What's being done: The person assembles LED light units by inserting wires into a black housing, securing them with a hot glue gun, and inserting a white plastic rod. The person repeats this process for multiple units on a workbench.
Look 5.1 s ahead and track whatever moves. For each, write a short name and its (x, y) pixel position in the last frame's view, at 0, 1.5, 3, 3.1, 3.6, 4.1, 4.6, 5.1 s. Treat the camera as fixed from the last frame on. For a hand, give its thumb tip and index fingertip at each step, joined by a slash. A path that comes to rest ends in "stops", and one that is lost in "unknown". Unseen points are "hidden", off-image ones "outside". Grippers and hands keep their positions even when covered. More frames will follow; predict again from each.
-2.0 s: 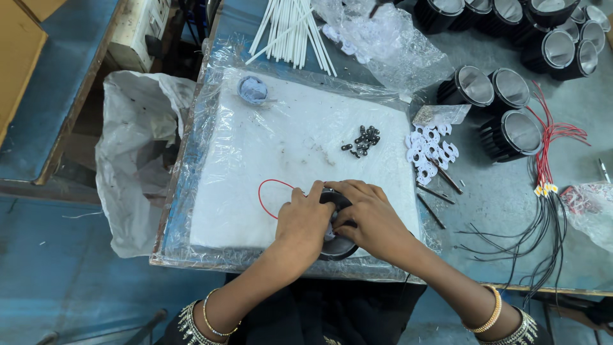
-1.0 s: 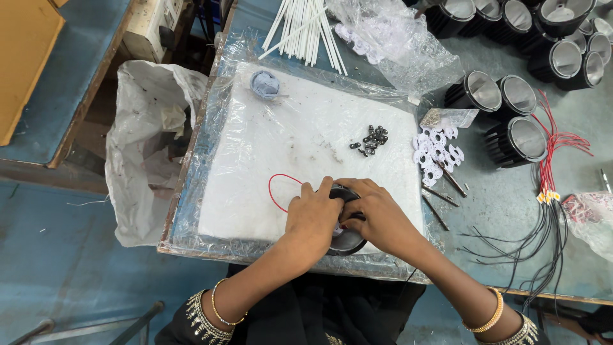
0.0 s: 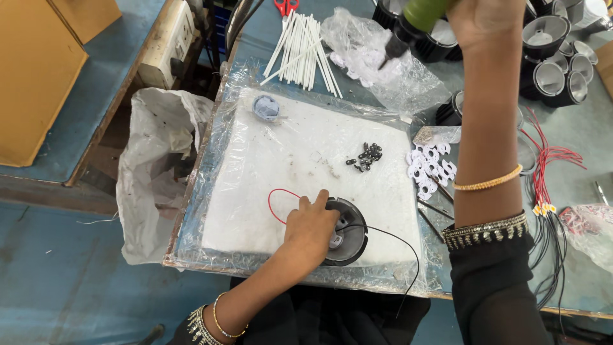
black round LED housing: (338, 232) (335, 220) (340, 245) stops
green electric screwdriver: (418, 21) (439, 210) (502, 145) (496, 148) (494, 153) (503, 161) (495, 149) (496, 142)
left hand: (324, 233)/(330, 224) (321, 238)/(331, 224) (290, 161)/(292, 160) (289, 166)/(290, 165) (289, 171)/(287, 169) (346, 233)/(341, 224) (337, 222)/(336, 207) (336, 222)/(337, 206)
right hand: outside/(477, 1) (446, 237)/(395, 202) (534, 180)/(447, 158) (527, 179)/(441, 161) (520, 187)/(433, 166) (586, 194)/(460, 179) (568, 183)/(447, 161) (550, 174)/(444, 160)

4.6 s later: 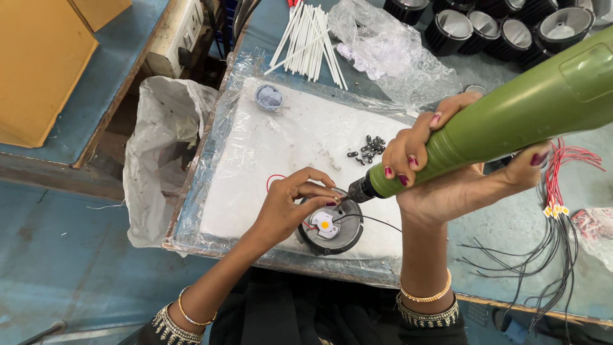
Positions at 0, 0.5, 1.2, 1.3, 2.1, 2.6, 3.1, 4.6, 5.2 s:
black round LED housing: (330, 222) (330, 222) (330, 222) (328, 218) (332, 216) (331, 214) (319, 215) stops
green electric screwdriver: (493, 125) (495, 117) (491, 106) (486, 103) (416, 162) (424, 163) (452, 155) (422, 165) (408, 166)
black lead wire: (378, 220) (378, 220) (378, 220) (378, 220) (347, 259) (348, 259) (302, 276) stops
red lead wire: (270, 178) (270, 178) (270, 178) (270, 178) (337, 157) (339, 155) (346, 179) (333, 192) (333, 192)
left hand: (331, 201)/(331, 187) (331, 201)/(332, 186) (336, 262)/(276, 208) (341, 260)/(283, 213) (310, 248)/(319, 170) (341, 261)/(307, 194) (288, 255)/(318, 205) (305, 224)/(303, 207) (303, 225)/(302, 208)
right hand: (565, 160)/(443, 137) (548, 151)/(440, 136) (524, 144)/(430, 127) (523, 144)/(429, 127) (422, 184)/(376, 167) (432, 183)/(386, 166) (465, 184)/(401, 166) (424, 191)/(377, 169) (411, 191)/(366, 171)

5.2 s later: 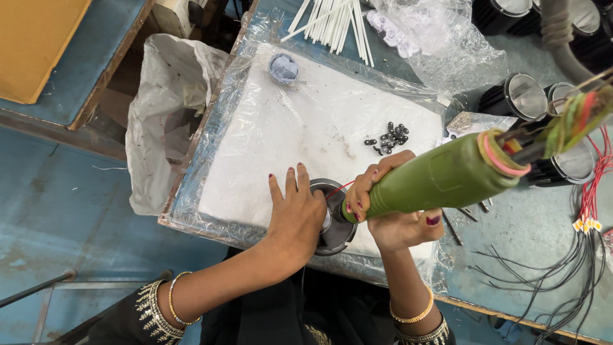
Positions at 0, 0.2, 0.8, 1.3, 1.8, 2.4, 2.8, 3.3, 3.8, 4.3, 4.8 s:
green electric screwdriver: (436, 178) (433, 173) (443, 173) (440, 172) (442, 172) (458, 173) (442, 176) (436, 186) (428, 192) (423, 190) (421, 174)
left hand: (307, 220)/(308, 202) (307, 219)/(307, 201) (306, 219)/(306, 200) (307, 222)/(306, 201) (308, 220)/(307, 200) (310, 222)/(307, 200) (310, 223)/(308, 198) (312, 218)/(310, 195) (315, 218)/(312, 194) (314, 214)/(314, 191) (317, 263)/(308, 171)
right hand: (436, 210)/(384, 176) (437, 206)/(388, 171) (446, 206)/(383, 172) (440, 205)/(379, 173) (443, 207)/(382, 172) (460, 214)/(390, 174) (445, 208)/(382, 177) (433, 217)/(377, 179) (429, 228)/(374, 180) (429, 228)/(375, 181) (353, 198)/(366, 178)

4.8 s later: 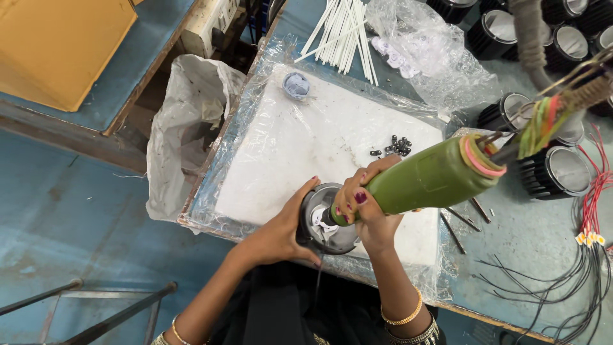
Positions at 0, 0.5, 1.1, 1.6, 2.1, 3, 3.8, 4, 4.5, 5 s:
black round LED housing: (328, 219) (327, 220) (327, 220) (333, 215) (344, 250) (359, 220) (353, 206) (353, 201) (353, 211) (344, 221)
green electric screwdriver: (420, 180) (416, 190) (421, 210) (580, 105) (532, 39) outside stops
black lead wire: (319, 275) (320, 279) (320, 281) (322, 267) (322, 283) (336, 264) (448, 201) (385, 229) (372, 212) (384, 223)
red lead wire: hidden hidden hidden (398, 185) (376, 216) (324, 289) (313, 256) (314, 251) (312, 265) (336, 268)
left hand: (322, 268)/(314, 178) (326, 260)/(321, 182) (325, 259)/(321, 182) (307, 196)/(315, 184) (346, 231)/(354, 196) (359, 224)/(367, 185) (352, 174)/(354, 170) (345, 163)/(353, 171) (351, 181)/(353, 176) (340, 218)/(344, 181)
right hand: (359, 195)/(370, 178) (353, 196)/(362, 184) (349, 202)/(359, 197) (550, 139)/(532, 127) (357, 234)/(370, 190) (366, 220)/(367, 207) (496, 231)/(491, 226) (405, 240)/(397, 239) (365, 230)/(359, 236) (384, 233)/(380, 225)

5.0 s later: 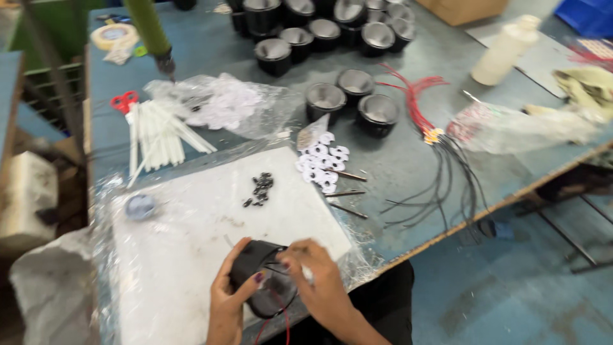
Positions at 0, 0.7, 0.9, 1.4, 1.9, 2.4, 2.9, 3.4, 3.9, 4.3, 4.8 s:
black round LED housing: (262, 279) (269, 305) (283, 304) (282, 280) (273, 276) (270, 280) (287, 279) (285, 277) (290, 277) stops
black lead wire: (272, 265) (174, 257) (178, 251) (216, 221) (213, 215) (217, 211) (229, 206) (222, 205) (227, 206) (226, 207) (232, 217)
red lead wire: (285, 321) (297, 332) (318, 337) (305, 344) outside outside outside (380, 297) (296, 284) (288, 270) outside
left hand: (260, 278)/(247, 243) (113, 220)/(100, 205) (90, 196)/(86, 185) (261, 280)/(254, 261) (241, 267)/(248, 254) (241, 269)/(250, 255) (269, 266)/(262, 248) (268, 262)/(262, 246) (272, 265)/(265, 245) (278, 268)/(266, 249) (282, 267)/(271, 250)
right hand: (290, 264)/(287, 259) (302, 292)/(294, 276) (317, 288)/(308, 279) (311, 274)/(308, 262) (308, 289)/(306, 272) (304, 336)/(303, 321) (293, 332)/(293, 320) (421, 248)/(403, 249) (297, 284)/(302, 294) (290, 276)/(296, 286) (289, 278)/(297, 290)

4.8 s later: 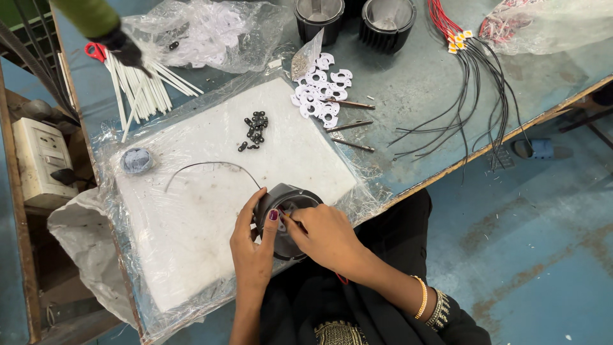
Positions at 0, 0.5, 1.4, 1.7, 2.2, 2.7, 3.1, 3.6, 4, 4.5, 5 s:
black round LED housing: (288, 220) (287, 220) (285, 223) (284, 224) (284, 228) (298, 238) (299, 240) (283, 211) (285, 214) (280, 221) (282, 227)
black lead wire: (216, 163) (245, 147) (239, 134) (239, 134) (245, 140) (249, 165) (240, 175) (239, 150) stops
red lead wire: (342, 280) (335, 285) (297, 299) (287, 302) (285, 303) (298, 287) (299, 281) (288, 274) (288, 257) (281, 270) (289, 280)
left hand: (274, 209)/(265, 192) (278, 216)/(266, 194) (272, 215)/(264, 192) (270, 219)/(264, 192) (275, 227)/(269, 198) (292, 251)/(287, 220) (295, 248)/(283, 223) (270, 215)/(250, 206) (266, 214)/(263, 209) (264, 220)/(266, 210) (269, 230)/(264, 220)
right hand: (285, 219)/(295, 229) (283, 221)/(292, 229) (335, 225)/(337, 217) (327, 213)/(328, 198) (325, 264)/(317, 265) (288, 200)/(286, 209) (284, 207)/(284, 214) (287, 190)/(275, 177) (287, 192)/(276, 178) (301, 178)/(284, 177) (300, 192)/(288, 192)

